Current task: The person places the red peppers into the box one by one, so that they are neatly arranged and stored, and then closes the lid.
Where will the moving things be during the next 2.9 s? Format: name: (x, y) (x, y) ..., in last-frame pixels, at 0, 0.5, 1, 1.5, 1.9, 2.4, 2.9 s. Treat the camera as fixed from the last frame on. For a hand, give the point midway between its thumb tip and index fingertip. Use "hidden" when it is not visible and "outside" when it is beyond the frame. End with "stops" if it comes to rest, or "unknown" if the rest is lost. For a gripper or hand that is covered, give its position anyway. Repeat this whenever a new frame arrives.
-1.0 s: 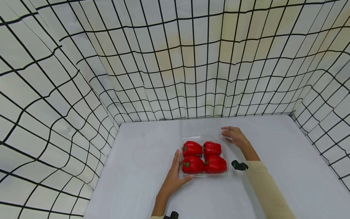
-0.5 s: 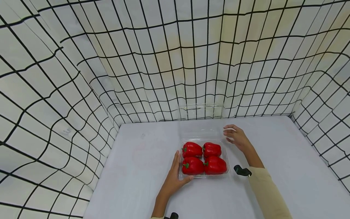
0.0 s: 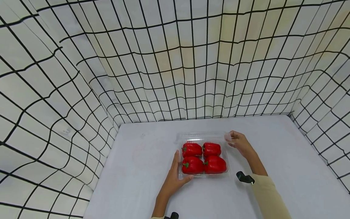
clear plastic box lid: (203, 137) (203, 156) stops
right hand: (219, 138) (220, 143) (221, 149) (224, 165) (224, 174) stops

